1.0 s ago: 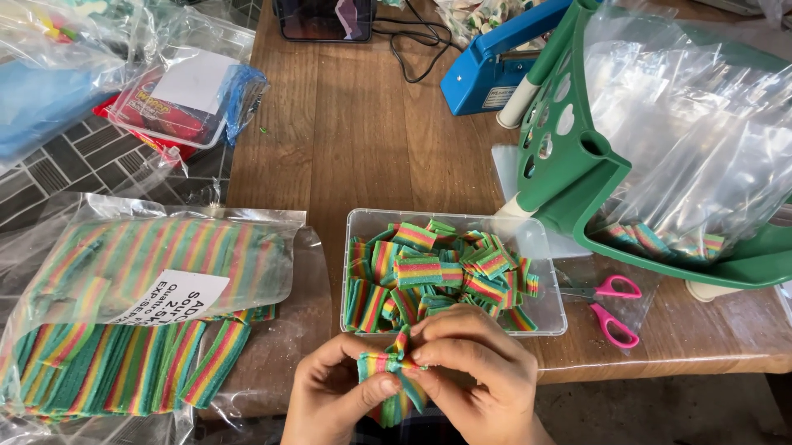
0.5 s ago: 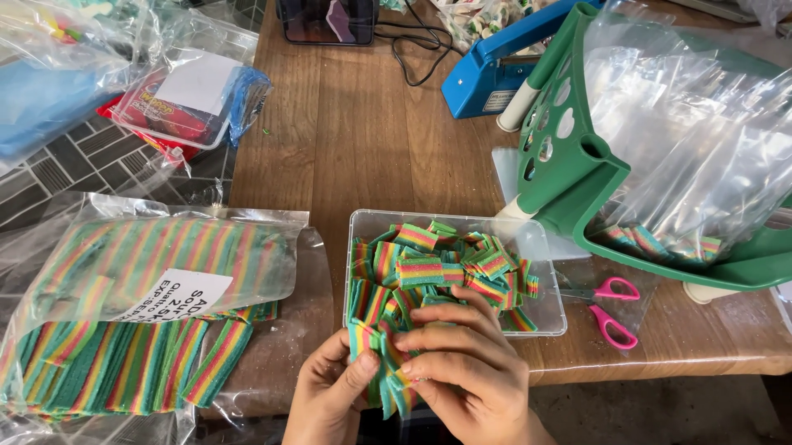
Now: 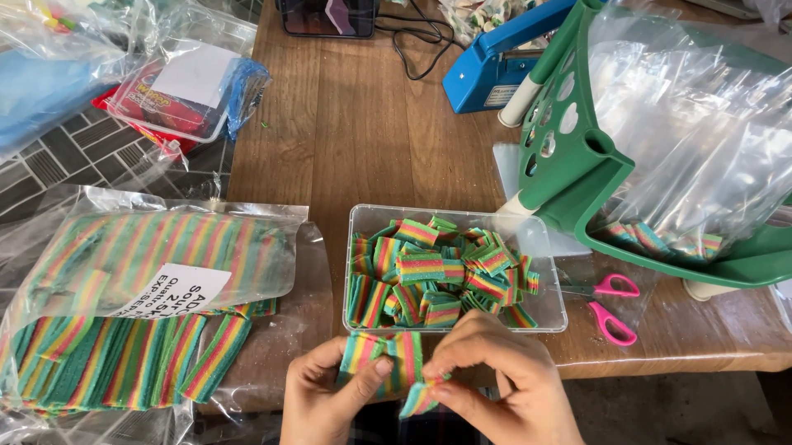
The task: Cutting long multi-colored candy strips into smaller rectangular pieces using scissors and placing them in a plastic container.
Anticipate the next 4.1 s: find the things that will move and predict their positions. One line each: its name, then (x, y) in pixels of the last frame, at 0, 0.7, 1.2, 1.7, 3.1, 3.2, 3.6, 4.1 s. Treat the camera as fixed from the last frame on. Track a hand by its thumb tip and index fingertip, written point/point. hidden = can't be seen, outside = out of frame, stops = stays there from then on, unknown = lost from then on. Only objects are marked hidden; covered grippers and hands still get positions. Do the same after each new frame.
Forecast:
bunch of rainbow-striped candy pieces: (390, 367) (396, 370) (396, 371) (431, 416) (441, 385) (441, 377) (436, 417) (436, 399)
short rainbow-striped candy piece: hidden hidden hidden (382, 359) (377, 387) (378, 378) (415, 347) (435, 381)
left hand: (391, 364)/(390, 352) (402, 381)/(399, 371) (395, 372)/(402, 353) (402, 366)/(403, 363) (438, 398)/(428, 384) (421, 391)/(416, 364) (401, 376)/(427, 324) (409, 397)/(432, 364)
right hand: (431, 382)/(434, 372) (420, 362)/(432, 353) (420, 356)/(427, 346) (437, 413)/(447, 396) (441, 396)/(439, 372) (439, 388)/(446, 367) (443, 422)/(449, 394) (429, 413)/(448, 382)

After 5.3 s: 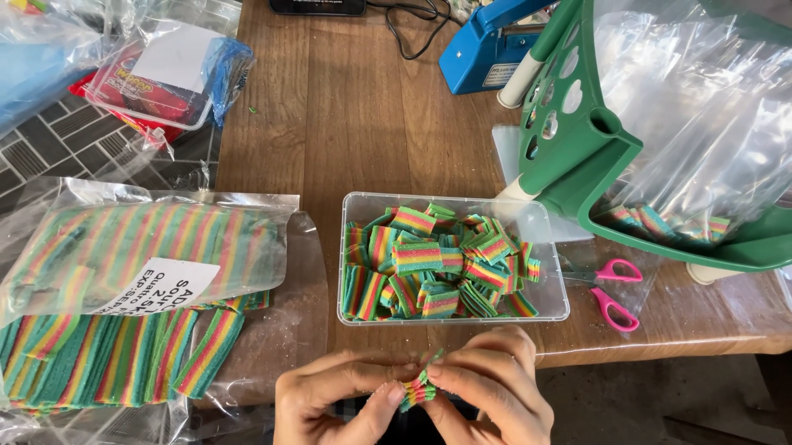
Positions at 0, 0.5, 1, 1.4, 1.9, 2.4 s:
bunch of rainbow-striped candy pieces: (417, 389) (418, 385) (430, 391) (438, 396) (452, 403) (451, 401)
left hand: (404, 385)/(414, 378) (400, 375)/(413, 383) (406, 360)/(422, 375) (296, 272)/(320, 274) (440, 392)/(435, 380) (433, 388)/(441, 385)
right hand: (425, 375)/(432, 365) (414, 388)/(449, 394) (433, 388)/(462, 403) (580, 444)/outside (449, 416)/(471, 394) (442, 410)/(462, 392)

